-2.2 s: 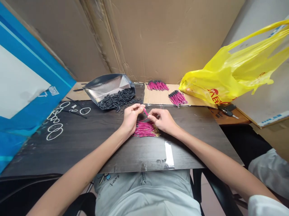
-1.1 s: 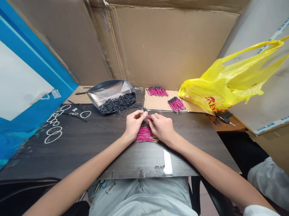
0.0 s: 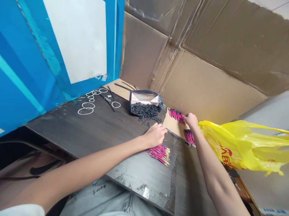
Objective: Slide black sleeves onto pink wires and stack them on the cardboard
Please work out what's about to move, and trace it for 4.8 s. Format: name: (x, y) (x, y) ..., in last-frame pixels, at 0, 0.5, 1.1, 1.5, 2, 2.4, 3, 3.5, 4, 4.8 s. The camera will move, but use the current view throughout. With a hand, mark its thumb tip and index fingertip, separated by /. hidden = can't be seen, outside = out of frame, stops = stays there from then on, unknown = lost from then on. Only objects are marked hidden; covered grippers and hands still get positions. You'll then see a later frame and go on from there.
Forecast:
small bunch of pink wires with black sleeves: hidden hidden hidden (166, 142) (163, 141) (155, 135) (156, 136) (157, 135) (158, 135) (164, 133)
left hand: (164, 136)/(165, 137) (151, 122)/(153, 121) (167, 142)/(163, 140) (165, 144)/(163, 142) (162, 140)/(161, 141) (153, 134)/(152, 136) (153, 134)/(154, 136) (154, 134)/(155, 137) (155, 135)/(155, 136) (162, 134)/(163, 134)
right hand: (184, 117)/(184, 119) (180, 146)/(178, 146) (176, 147)/(173, 147) (175, 145)/(173, 145) (173, 141)/(171, 141) (165, 138)/(161, 135) (164, 135)/(164, 136) (162, 134)/(161, 135) (166, 136)/(164, 135) (168, 134)/(167, 135)

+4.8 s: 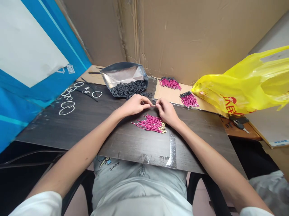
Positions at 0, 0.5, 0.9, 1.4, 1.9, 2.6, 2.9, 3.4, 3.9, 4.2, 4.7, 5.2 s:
right hand: (157, 105)/(157, 107) (159, 103)/(158, 105) (158, 104)/(158, 105) (158, 105)/(156, 105) (157, 105)/(155, 106) (155, 107)/(154, 107) (153, 109)/(153, 108) (157, 107)/(152, 107) (158, 106)/(155, 106) (159, 107)/(157, 108) (157, 108)/(157, 109) (156, 107)/(155, 108)

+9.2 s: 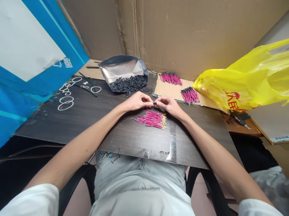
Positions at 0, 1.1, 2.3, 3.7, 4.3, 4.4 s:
small bunch of pink wires with black sleeves: (154, 104) (155, 101) (156, 102) (156, 98) (154, 95) (154, 95)
left hand: (154, 106)/(153, 107) (155, 103)/(154, 103) (155, 104)/(155, 106) (155, 98)/(152, 102) (156, 94)/(156, 98) (155, 93)/(157, 95)
right hand: (156, 103)/(155, 104) (157, 102)/(157, 104) (158, 102)/(158, 102) (159, 95)/(155, 101) (149, 99)/(151, 104) (151, 98)/(152, 102)

